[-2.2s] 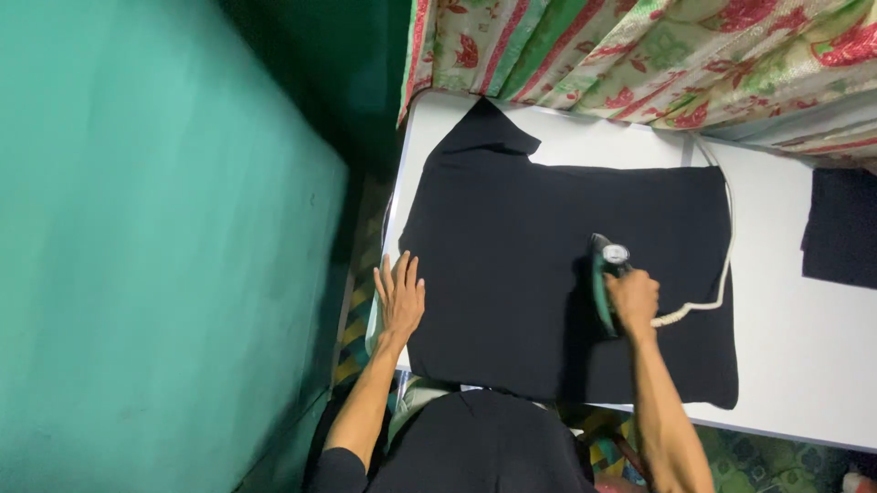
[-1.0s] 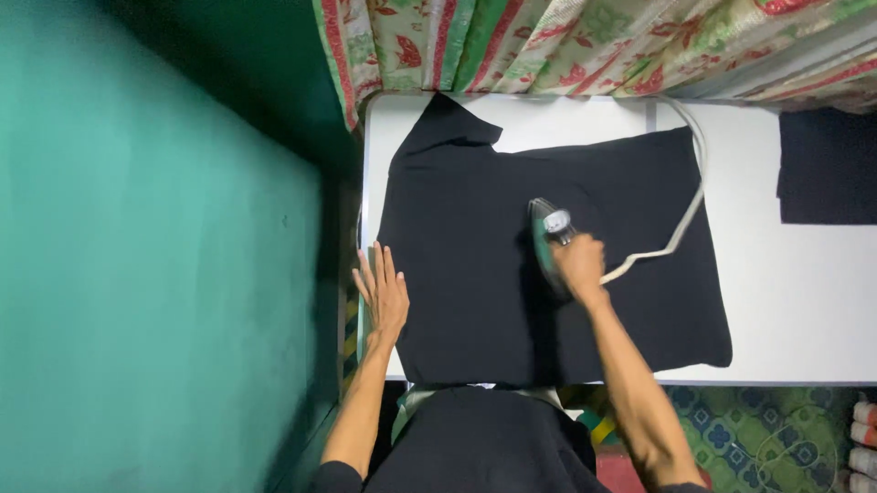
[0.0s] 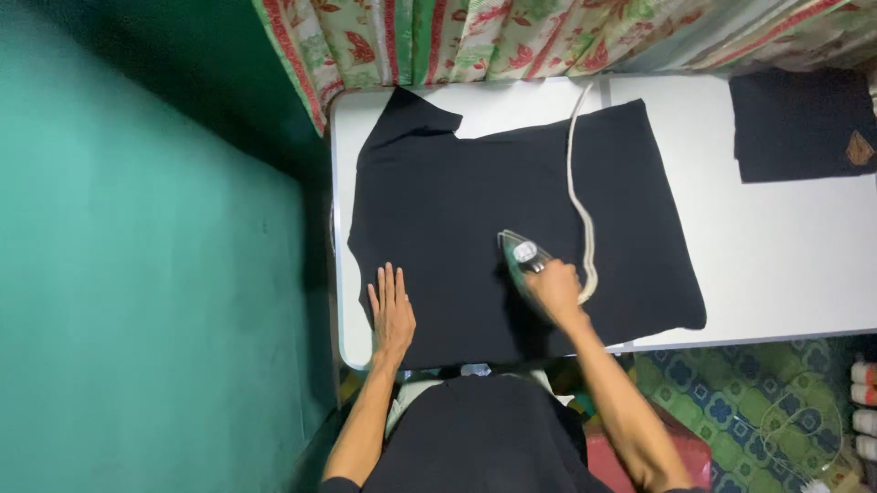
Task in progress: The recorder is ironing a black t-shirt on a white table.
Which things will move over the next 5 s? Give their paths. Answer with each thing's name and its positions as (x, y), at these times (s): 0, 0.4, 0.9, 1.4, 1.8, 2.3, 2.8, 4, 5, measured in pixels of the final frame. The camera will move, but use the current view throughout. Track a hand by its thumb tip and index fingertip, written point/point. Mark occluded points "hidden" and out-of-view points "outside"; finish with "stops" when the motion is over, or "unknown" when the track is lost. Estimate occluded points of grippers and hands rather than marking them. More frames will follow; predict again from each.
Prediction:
green and black corded iron: (530, 268) (491, 300) (614, 272) (622, 288) (702, 264) (660, 286) (667, 265) (553, 261) (612, 263)
left hand: (403, 296)/(400, 269) (424, 311)/(410, 285) (432, 303)/(417, 279) (496, 310)/(479, 285) (457, 307)/(421, 295) (549, 310)/(534, 283) (510, 301)/(488, 279) (505, 274)/(492, 249) (515, 286)/(503, 259)
right hand: (525, 276)/(546, 277) (491, 313)/(504, 310) (604, 270)/(624, 275) (622, 296)/(634, 296) (698, 255)/(709, 263) (665, 291)/(670, 295) (663, 265)/(674, 269) (550, 274)/(562, 271) (609, 274)/(618, 272)

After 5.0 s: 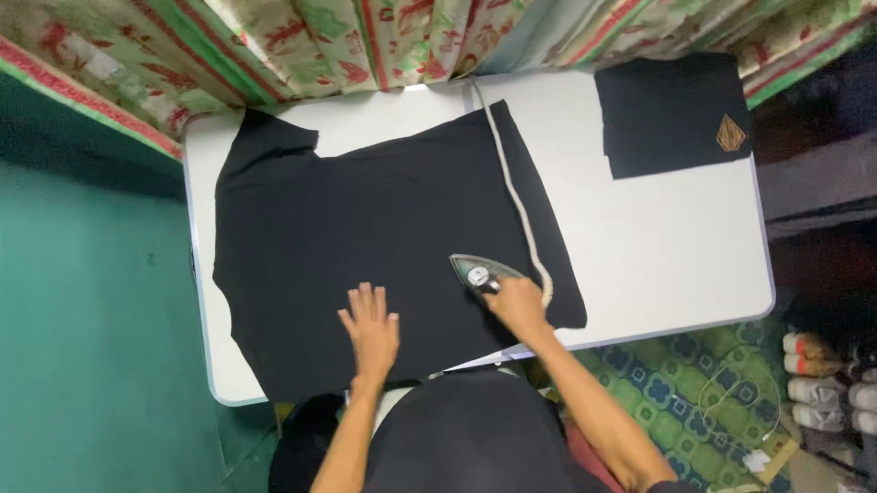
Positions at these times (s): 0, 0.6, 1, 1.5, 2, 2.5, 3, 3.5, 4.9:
green and black corded iron: (489, 282) (553, 259) (495, 308) (558, 272) (536, 258) (474, 258) (314, 302) (393, 233) (267, 243)
left hand: (395, 315)/(380, 289) (349, 323)/(323, 305) (436, 324)/(424, 296) (371, 336)/(344, 318) (384, 335)/(365, 310) (255, 347)/(252, 324) (257, 313)/(235, 291) (245, 309)/(227, 292) (236, 254)/(220, 218)
right hand: (486, 294)/(498, 290) (542, 255)/(560, 260) (494, 320)/(507, 319) (551, 274)/(564, 277) (535, 256)/(549, 258) (474, 256)/(495, 258) (319, 316)/(334, 306) (389, 235)/(409, 236) (260, 257)/(284, 249)

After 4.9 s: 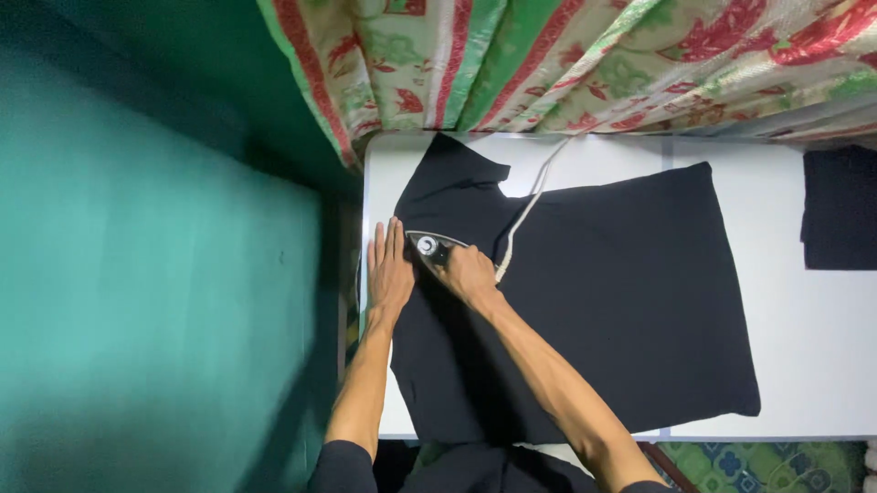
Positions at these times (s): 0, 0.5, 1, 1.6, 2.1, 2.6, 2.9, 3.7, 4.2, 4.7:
green and black corded iron: (441, 256) (606, 244) (465, 292) (600, 280) (476, 350) (629, 305) (584, 331) (663, 347) (585, 393) (716, 362)
left hand: (402, 259)/(400, 221) (414, 253)/(402, 222) (403, 290)/(412, 262) (429, 295)/(410, 264) (436, 356)/(436, 322) (447, 341)/(430, 313) (442, 358)/(439, 332) (464, 377)/(435, 355) (530, 389)/(527, 361) (469, 373)/(439, 353)
right hand: (435, 270)/(455, 265) (600, 232)/(620, 243) (464, 312)/(482, 308) (595, 271)/(615, 280) (477, 366)/(489, 359) (625, 301)/(641, 304) (584, 334)/(604, 337) (663, 347)/(674, 347) (586, 408)/(592, 397) (716, 358)/(724, 364)

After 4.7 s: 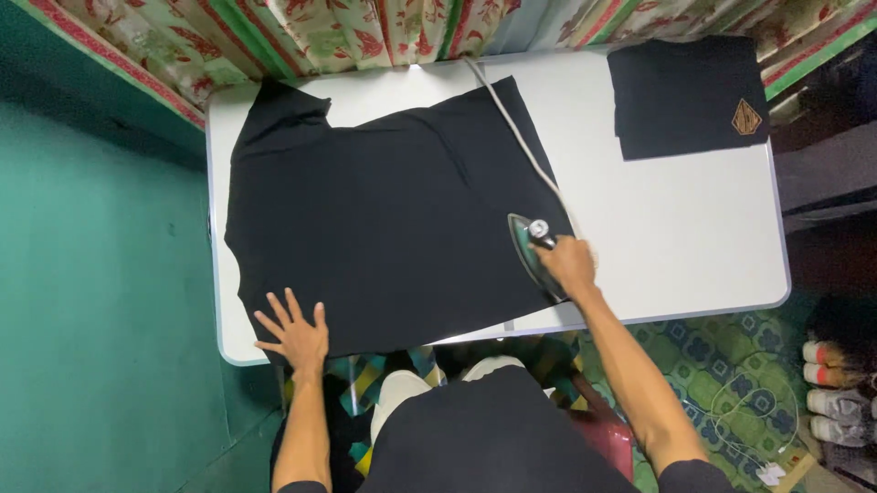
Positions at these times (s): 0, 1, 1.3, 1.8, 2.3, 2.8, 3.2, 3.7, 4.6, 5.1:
green and black corded iron: (539, 255) (565, 242) (545, 228) (459, 240) (547, 205) (393, 236) (513, 192) (439, 189) (495, 135) (522, 113)
left hand: (320, 305)/(288, 291) (328, 296)/(298, 278) (302, 293)/(273, 276) (358, 252)/(344, 228) (285, 255)/(263, 236) (344, 248)/(330, 223) (291, 247)/(266, 227) (362, 220)/(349, 195) (308, 191)/(291, 172) (275, 193)/(246, 182)
right hand: (535, 250)/(548, 257) (558, 235)/(578, 244) (539, 224)/(558, 232) (453, 249)/(471, 251) (539, 191)/(559, 207) (387, 246)/(404, 243) (507, 182)/(530, 191) (438, 200)/(457, 200) (485, 133)/(507, 138) (514, 101)/(540, 111)

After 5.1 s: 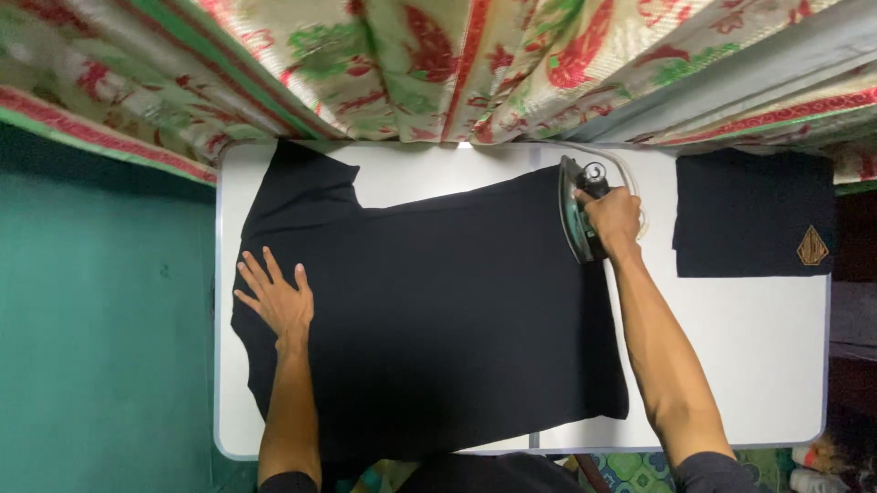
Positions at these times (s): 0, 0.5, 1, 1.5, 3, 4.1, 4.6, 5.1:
green and black corded iron: (582, 208) (477, 246) (449, 254) (324, 262) (561, 221) (580, 249) (450, 353) (588, 331)
left hand: (298, 266)/(266, 250) (257, 295)/(253, 271) (294, 304)/(274, 277) (237, 264)/(232, 238) (304, 248)/(278, 222) (291, 327)/(272, 303) (417, 366)/(408, 335) (323, 368)/(286, 349)
right hand: (576, 196)/(602, 208) (477, 253)/(497, 250) (447, 255)/(467, 253) (322, 276)/(344, 270) (553, 211)/(581, 222) (572, 233)/(598, 247) (448, 366)/(461, 363) (586, 317)/(604, 339)

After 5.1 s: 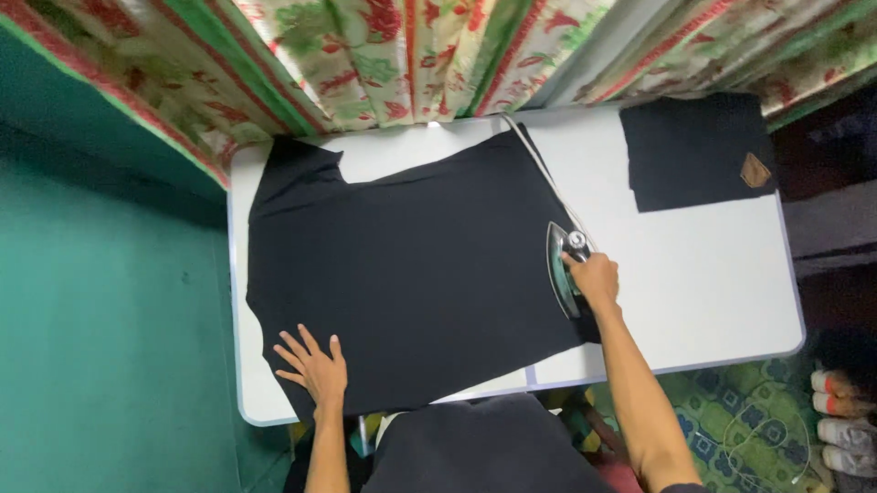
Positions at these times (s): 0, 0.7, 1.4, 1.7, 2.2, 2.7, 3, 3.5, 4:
green and black corded iron: (569, 268) (552, 297) (530, 328) (591, 290) (439, 355) (484, 332) (367, 361) (317, 399) (436, 355)
left hand: (334, 339)/(298, 326) (405, 354)/(383, 331) (483, 361)/(460, 334) (400, 382)/(371, 365) (407, 373)/(386, 351) (288, 421)/(275, 398) (265, 408)/(258, 383) (281, 400)/(260, 378) (283, 397)/(265, 373)
right hand: (564, 255)/(584, 274) (551, 295)/(563, 299) (531, 338)/(541, 332) (585, 281)/(609, 284) (441, 368)/(452, 357) (479, 331)/(496, 330) (369, 374)/(387, 365) (316, 413)/(337, 400) (431, 357)/(450, 357)

